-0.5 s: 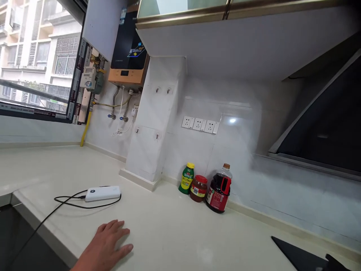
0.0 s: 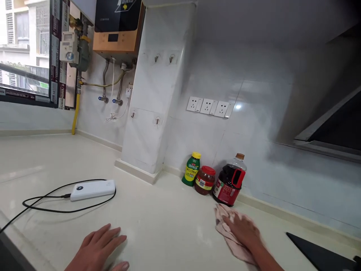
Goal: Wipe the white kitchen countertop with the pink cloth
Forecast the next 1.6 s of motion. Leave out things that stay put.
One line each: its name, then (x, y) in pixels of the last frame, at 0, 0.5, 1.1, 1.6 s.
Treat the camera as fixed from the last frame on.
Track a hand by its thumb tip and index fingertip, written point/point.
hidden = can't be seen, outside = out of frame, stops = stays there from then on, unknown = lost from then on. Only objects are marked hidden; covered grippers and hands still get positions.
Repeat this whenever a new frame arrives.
pink cloth: (234, 233) (173, 196) (143, 215) hidden
right hand: (223, 219)/(227, 217) (165, 190)/(171, 182) (129, 208)/(134, 194) unknown

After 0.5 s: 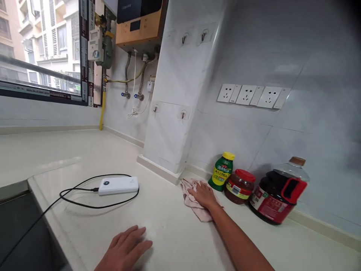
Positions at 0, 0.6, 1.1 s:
pink cloth: (197, 199) (166, 217) hidden
right hand: (189, 191)/(195, 183) (152, 208)/(157, 193) unknown

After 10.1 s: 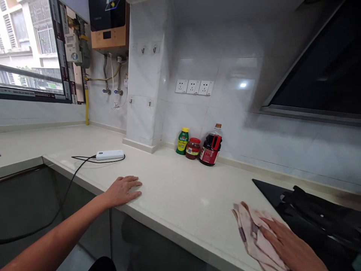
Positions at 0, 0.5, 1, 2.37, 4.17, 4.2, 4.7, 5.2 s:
pink cloth: (258, 237) hidden hidden (224, 215) (215, 189) (213, 189) (183, 178) (156, 171)
left hand: (140, 193)/(141, 184) (129, 184)/(131, 180) (130, 181)/(132, 180) (129, 181)/(131, 179) (129, 183)/(129, 181) (129, 183)/(129, 181) (129, 183)/(130, 179) (127, 179)/(128, 172)

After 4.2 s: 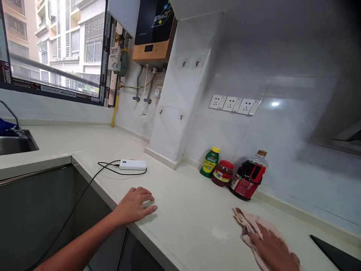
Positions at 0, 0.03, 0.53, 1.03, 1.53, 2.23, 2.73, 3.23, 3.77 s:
pink cloth: (258, 237) (255, 237) (213, 209) (180, 193) (161, 209) (182, 215) (196, 219) (141, 194) (126, 216)
left hand: (155, 207)/(155, 204) (155, 207)/(155, 204) (155, 208)/(156, 202) (154, 203)/(154, 191) (148, 192)/(149, 188) (133, 189)/(132, 188) (132, 178)/(132, 178) (129, 175)/(132, 174) (128, 173)/(132, 178)
right hand: (252, 233)/(258, 226) (249, 233)/(255, 225) (203, 199)/(210, 194) (171, 188)/(176, 181) (160, 207)/(156, 195) unknown

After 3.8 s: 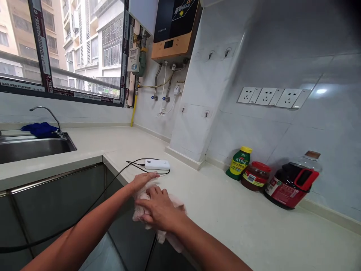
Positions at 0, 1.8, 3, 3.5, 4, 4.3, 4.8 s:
pink cloth: (158, 215) (205, 260) hidden outside outside outside outside
left hand: (156, 172)/(158, 177) (160, 182)/(157, 182) (158, 182)/(156, 179) (159, 179)/(156, 178) (158, 180)/(155, 179) (210, 224)/(207, 210) outside
right hand: (141, 217)/(137, 205) (186, 270)/(189, 230) unknown

